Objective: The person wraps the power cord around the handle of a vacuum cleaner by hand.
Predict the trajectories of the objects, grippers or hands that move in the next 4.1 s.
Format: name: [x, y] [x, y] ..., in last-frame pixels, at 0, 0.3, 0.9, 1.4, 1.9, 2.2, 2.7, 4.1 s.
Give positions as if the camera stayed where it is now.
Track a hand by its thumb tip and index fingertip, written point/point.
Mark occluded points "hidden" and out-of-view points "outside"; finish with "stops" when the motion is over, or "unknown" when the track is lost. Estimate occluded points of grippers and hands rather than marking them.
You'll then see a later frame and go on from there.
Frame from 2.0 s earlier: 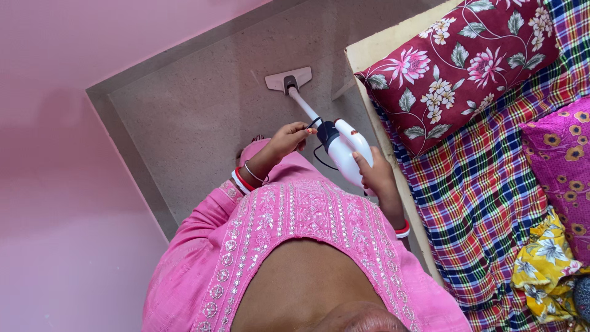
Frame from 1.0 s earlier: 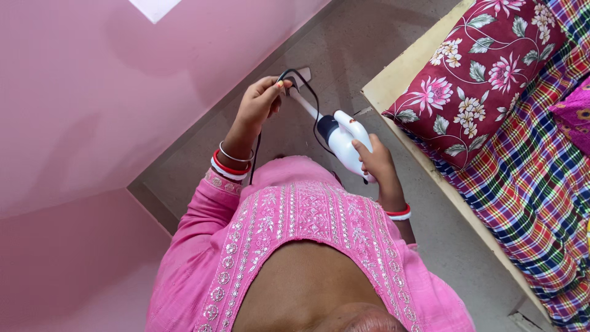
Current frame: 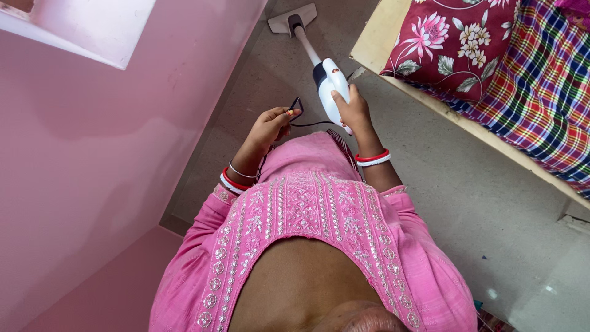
white stick vacuum cleaner: [329, 85] [347, 125] [339, 99] [352, 48] [354, 33] [352, 16] [315, 29] [311, 10]
black power cord: [299, 111] [313, 112] [310, 96] [322, 60] [331, 33] [324, 34] [286, 18] [280, 3]
left hand: [289, 114]/[298, 115] [298, 113]/[307, 117] [301, 99]/[309, 103] [316, 61]/[325, 65] [326, 39]/[334, 42] [317, 34]/[325, 38] [274, 12]/[282, 23] [272, 2]/[279, 13]
right hand: [334, 94]/[344, 95] [358, 126]/[362, 130] [352, 102]/[349, 109] [365, 40]/[362, 51] [357, 36]/[352, 41] [357, 18]/[355, 24] [315, 26]/[317, 34] [324, 12]/[315, 25]

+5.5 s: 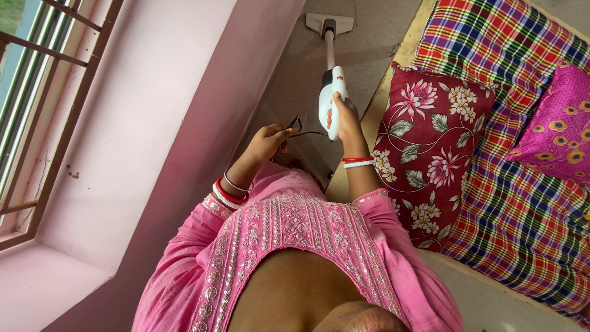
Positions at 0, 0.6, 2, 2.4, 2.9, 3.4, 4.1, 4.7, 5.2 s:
white stick vacuum cleaner: [331, 94] [340, 154] [307, 130] [327, 79] [326, 114] [336, 128] [309, 184] [275, 189] [278, 186]
black power cord: [299, 127] [307, 125] [276, 106] [276, 99] [283, 125] [299, 147] [261, 172] [236, 176] [240, 187]
left hand: [288, 130]/[297, 133] [290, 117]/[297, 123] [261, 92]/[269, 100] [255, 106]/[263, 112] [268, 129]/[275, 133] [280, 151]/[286, 155] [238, 174]/[245, 177] [219, 183]/[228, 186] [228, 193]/[236, 195]
right hand: [338, 93]/[334, 103] [364, 157]/[354, 165] [320, 144]/[314, 150] [323, 87]/[321, 97] [318, 127]/[317, 135] [319, 140]/[320, 149] [292, 222]/[304, 215] [251, 224]/[266, 219] [254, 219]/[266, 213]

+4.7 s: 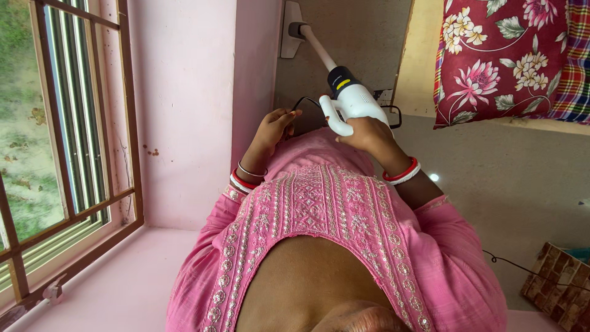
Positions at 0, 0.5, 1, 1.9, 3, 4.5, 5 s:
white stick vacuum cleaner: [351, 99] [347, 101] [347, 67] [359, 131] [369, 140] [380, 45] [378, 119]
black power cord: [305, 100] [313, 111] [310, 122] [322, 131] [325, 122] [319, 104] [323, 125]
left hand: [292, 113]/[300, 115] [303, 121]/[311, 122] [295, 136]/[302, 136] [309, 135]/[316, 137] [303, 126]/[310, 129] [301, 118]/[307, 120] [295, 127]/[302, 128]
right hand: [338, 144]/[350, 136] [333, 145]/[341, 136] [329, 108]/[338, 100] [355, 150]/[357, 152] [371, 159]/[370, 166] [369, 52]/[373, 63] [353, 145]/[362, 148]

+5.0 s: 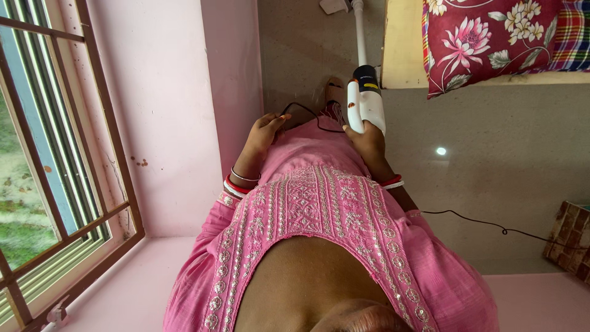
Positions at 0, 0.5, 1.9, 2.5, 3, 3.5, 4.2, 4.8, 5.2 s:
white stick vacuum cleaner: [367, 97] [360, 83] [373, 142] [378, 136] [380, 160] [369, 127] [384, 182] [394, 209] [390, 215]
black power cord: [310, 112] [313, 113] [324, 134] [340, 154] [351, 186] [327, 165] [353, 191] [363, 218] [353, 213]
left hand: [281, 118]/[289, 118] [290, 122]/[298, 123] [298, 133]/[304, 135] [323, 159]/[328, 161] [340, 191]/[346, 191] [312, 173]/[314, 176] [335, 191]/[339, 192] [353, 223]/[355, 223] [339, 216]/[343, 216]
right hand: [344, 128]/[355, 130] [335, 109]/[347, 110] [358, 172]/[366, 174] [368, 164]/[374, 163] [377, 193]/[382, 191] [349, 149]/[357, 151] [375, 215]/[381, 213] [400, 240]/[401, 235] [396, 241]/[397, 238]

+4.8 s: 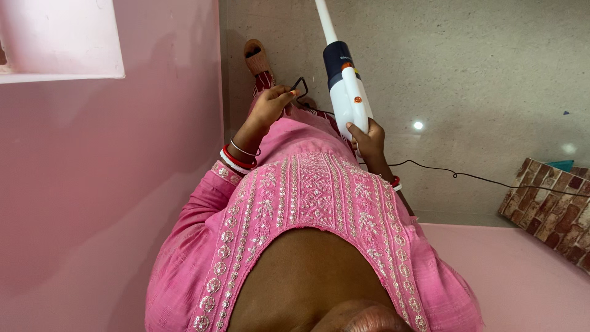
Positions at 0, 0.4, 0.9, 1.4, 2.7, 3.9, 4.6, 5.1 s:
white stick vacuum cleaner: [346, 88] [338, 86] [301, 10] [304, 48] [360, 89] [376, 10] outside outside
black power cord: [305, 89] [296, 85] [251, 49] [257, 70] [345, 114] [343, 19] [352, 27] [442, 30]
left hand: [292, 93]/[297, 97] [278, 87]/[285, 91] [241, 67]/[248, 70] [243, 71]/[250, 75] [332, 119]/[336, 120] [322, 34]/[329, 37] [340, 54]/[345, 48] [418, 70]/[420, 64]
right hand: [348, 125]/[351, 124] [341, 118]/[344, 120] [304, 41]/[307, 43] [300, 69]/[305, 74] [355, 127]/[362, 119] [395, 51]/[402, 40] [407, 2]/outside outside

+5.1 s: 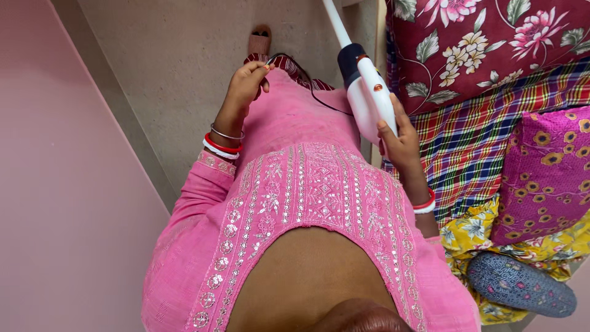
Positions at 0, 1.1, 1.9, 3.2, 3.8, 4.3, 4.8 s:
white stick vacuum cleaner: [364, 88] [288, 57] [322, 117] [333, 112] [291, 104] [305, 128] [294, 111]
black power cord: [306, 76] [222, 118] [240, 133] [279, 141] [237, 143] [242, 143] [249, 151]
left hand: [266, 67]/[273, 69] [203, 140]/[211, 135] [213, 148]/[221, 147] [252, 155]/[259, 151] [216, 157]/[223, 153] [214, 151]/[222, 148] [235, 167]/[242, 162]
right hand: [379, 122]/[392, 95] [297, 46]/[299, 63] [339, 116]/[336, 129] [342, 119]/[348, 133] [302, 103]/[307, 115] [318, 135]/[321, 147] [305, 107]/[311, 120]

